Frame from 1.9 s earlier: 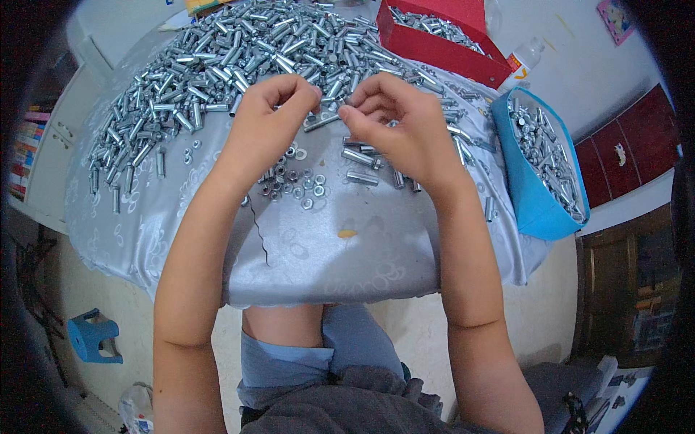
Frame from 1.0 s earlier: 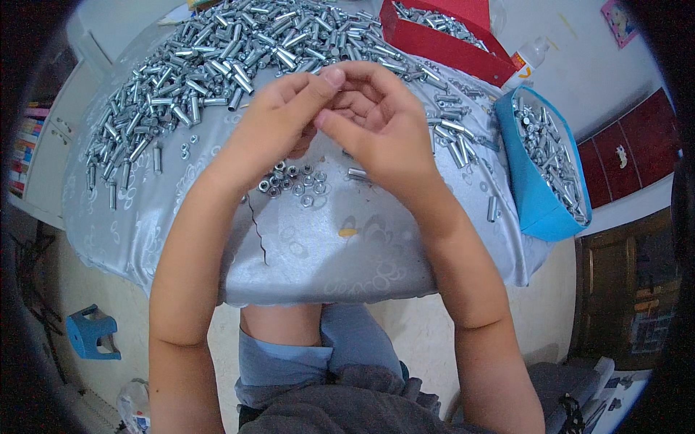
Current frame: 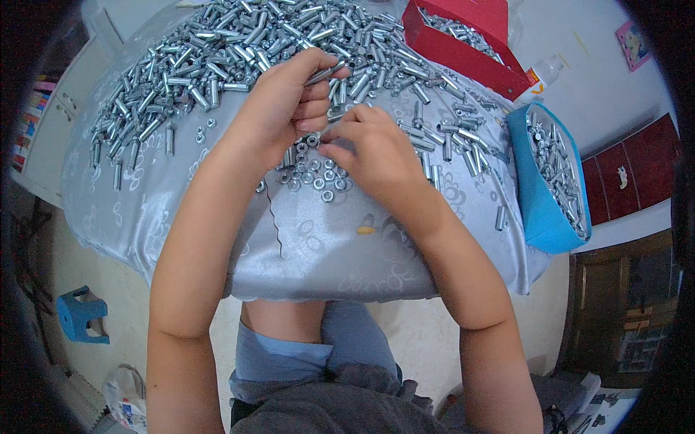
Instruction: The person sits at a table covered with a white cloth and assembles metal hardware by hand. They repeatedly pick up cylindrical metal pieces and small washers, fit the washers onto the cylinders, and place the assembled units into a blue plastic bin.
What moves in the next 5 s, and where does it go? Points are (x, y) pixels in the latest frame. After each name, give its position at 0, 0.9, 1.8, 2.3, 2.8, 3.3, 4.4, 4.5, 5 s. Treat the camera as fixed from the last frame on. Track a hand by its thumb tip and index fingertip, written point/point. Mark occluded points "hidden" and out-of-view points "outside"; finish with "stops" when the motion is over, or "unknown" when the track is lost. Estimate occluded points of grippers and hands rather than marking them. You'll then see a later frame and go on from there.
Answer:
silver sleeved expansion bolt: (324, 75) (299, 63) (319, 70) (332, 95) (323, 99) hidden hidden hidden hidden
left hand: (332, 58)/(345, 76) (306, 47)/(321, 65) (322, 56)/(330, 71) (339, 73)/(335, 98) (334, 70)/(322, 98) (368, 73)/(358, 107) (323, 51)/(330, 76) (323, 53)/(328, 78) (312, 59)/(316, 81)
right hand: (329, 152)/(336, 143) (338, 181)/(331, 180) (362, 178)/(353, 123) (359, 92)/(360, 87) (349, 99)/(350, 96) (357, 100)/(356, 87) (318, 151)/(332, 79) (319, 150)/(332, 78) (377, 102)/(376, 77)

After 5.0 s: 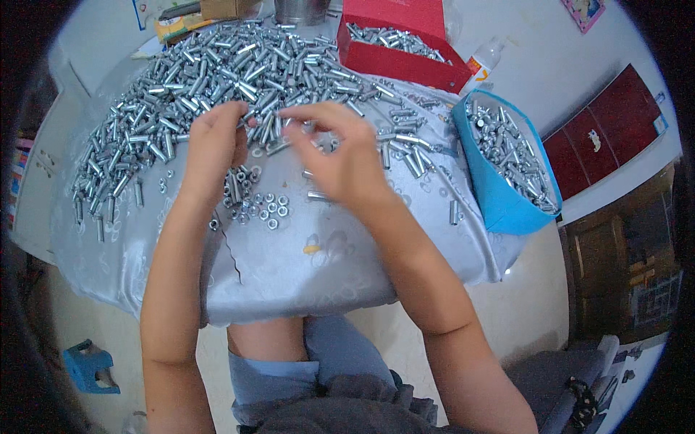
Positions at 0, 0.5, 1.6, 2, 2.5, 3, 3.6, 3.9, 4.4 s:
silver sleeved expansion bolt: hidden hidden (274, 132) (261, 138) (239, 117) (252, 119) (269, 143) (267, 152) (264, 129)
silver hex nut: (282, 212) (282, 212) (282, 212) (282, 212) (282, 212) (282, 212) (276, 140) (278, 150) (269, 126)
left hand: (240, 104)/(247, 124) (249, 105)/(256, 126) (267, 118)/(272, 141) (268, 115)/(264, 135) (248, 98)/(250, 118) (255, 103)/(258, 123) (270, 123)/(271, 142) (271, 129)/(269, 148) (267, 105)/(273, 124)
right hand: (299, 132)/(295, 109) (395, 109)/(409, 106) (283, 129)/(283, 119) (279, 132)/(279, 126) (288, 184)/(287, 162) (291, 203)/(291, 187) (282, 143)/(280, 132) (284, 150)/(284, 143) (280, 141)/(280, 121)

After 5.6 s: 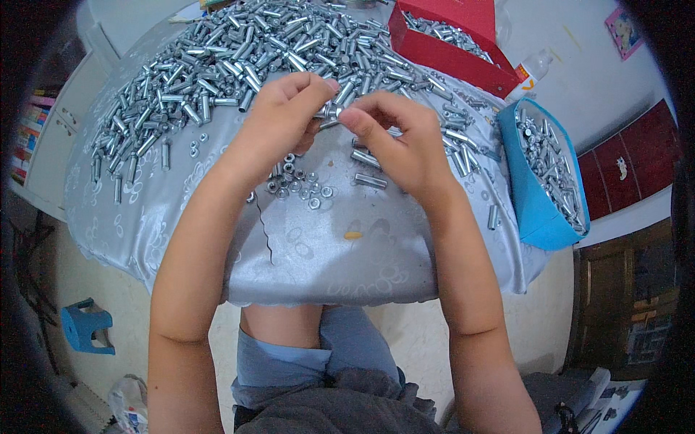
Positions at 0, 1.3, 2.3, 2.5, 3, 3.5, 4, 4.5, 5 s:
right hand: (344, 128)/(353, 121) (339, 127)/(347, 123) (345, 131)/(350, 107) (345, 132)/(350, 113) (347, 118)/(347, 107) (343, 134)/(348, 116) (344, 140)/(349, 114) (340, 133)/(351, 111) (338, 133)/(353, 131)

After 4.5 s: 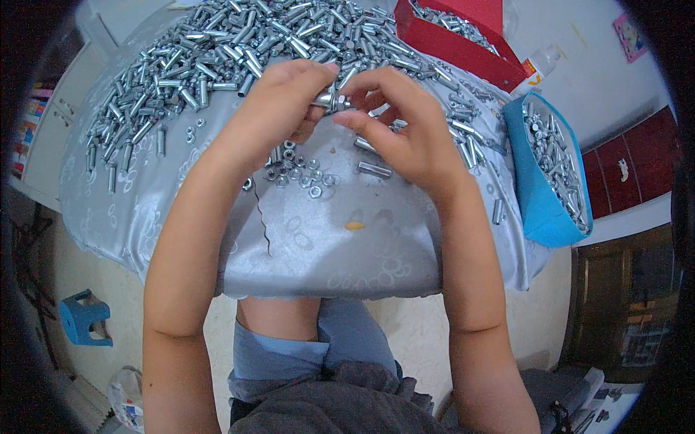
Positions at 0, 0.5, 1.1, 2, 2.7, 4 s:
silver sleeved expansion bolt: (325, 101) (332, 107) (370, 147) stops
silver hex nut: (342, 102) (346, 108) (390, 156) stops
left hand: (337, 64)/(330, 88) (346, 71)/(341, 93) (332, 55)/(326, 57) (295, 54)/(289, 44) (320, 117)/(312, 108) (345, 80)/(336, 84)
right hand: (344, 118)/(356, 96) (342, 118)/(358, 117) (384, 62)/(372, 109) (381, 109)/(384, 108) (365, 113)/(364, 103) (358, 91)/(356, 84)

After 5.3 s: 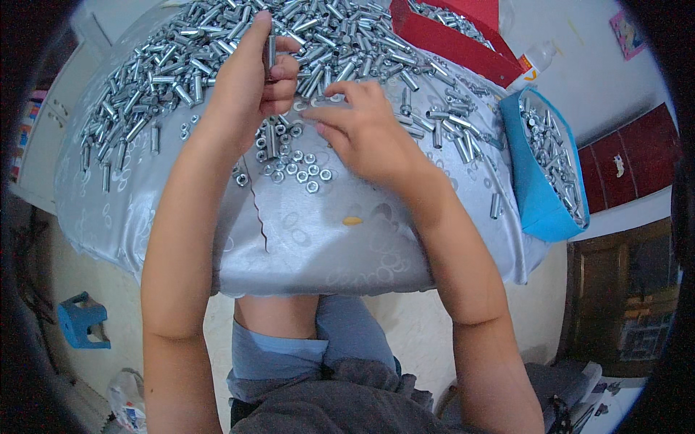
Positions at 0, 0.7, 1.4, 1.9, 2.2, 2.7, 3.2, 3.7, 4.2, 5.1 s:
silver threaded bolt: (270, 46) (297, 65) (324, 87) (321, 93) (325, 93) (320, 90) (317, 80) (324, 81) stops
silver cylindrical sleeve: (270, 56) (290, 74) (311, 93) (311, 96) (315, 95) (309, 92) (307, 82) (314, 85) stops
left hand: (272, 17)/(298, 47) (318, 40)/(321, 54) (329, 65)/(335, 80) (329, 72)/(326, 96) (329, 73)/(325, 94) (320, 67)/(316, 95) (316, 58)/(318, 86) (323, 66)/(326, 90) unknown
right hand: (326, 128)/(316, 114) (333, 101)/(335, 91) (346, 81)/(348, 77) (341, 95)/(343, 85) (340, 100)/(339, 87) (357, 93)/(355, 80) (444, 68)/(440, 63) (418, 84)/(415, 71) (418, 84)/(416, 73) (411, 83)/(417, 71)

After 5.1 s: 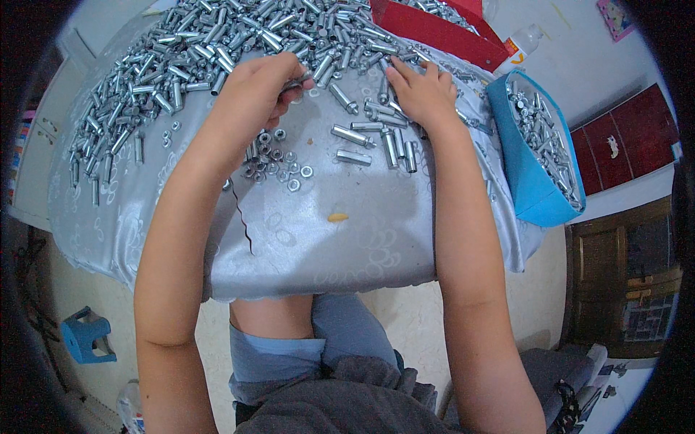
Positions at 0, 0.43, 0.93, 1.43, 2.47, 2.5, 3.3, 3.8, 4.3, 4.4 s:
silver threaded bolt: (300, 80) (297, 82) (300, 81) (299, 78) hidden hidden (292, 75) (300, 93) (302, 100) (302, 92)
silver cylindrical sleeve: (292, 84) (290, 85) (292, 84) (290, 83) hidden hidden (281, 79) (288, 97) (290, 102) hidden
silver hex nut: hidden hidden hidden hidden hidden hidden (307, 84) (317, 81) (314, 99) (312, 89)
left hand: (301, 61)/(306, 88) (299, 62)/(303, 90) (301, 64)/(307, 90) (303, 62)/(306, 88) (313, 59)/(307, 85) (313, 59)/(310, 84) (295, 59)/(302, 75) (304, 71)/(300, 100) (306, 74)/(314, 83) (300, 70)/(313, 72)
right hand: (392, 73)/(398, 60) (391, 74)/(396, 63) (405, 82)/(405, 78) (347, 64)/(338, 69) (324, 73)/(322, 71) (324, 76)/(322, 73) (320, 93)/(321, 89) (320, 85)/(319, 89) (326, 89)/(316, 76) (327, 85)/(314, 71)

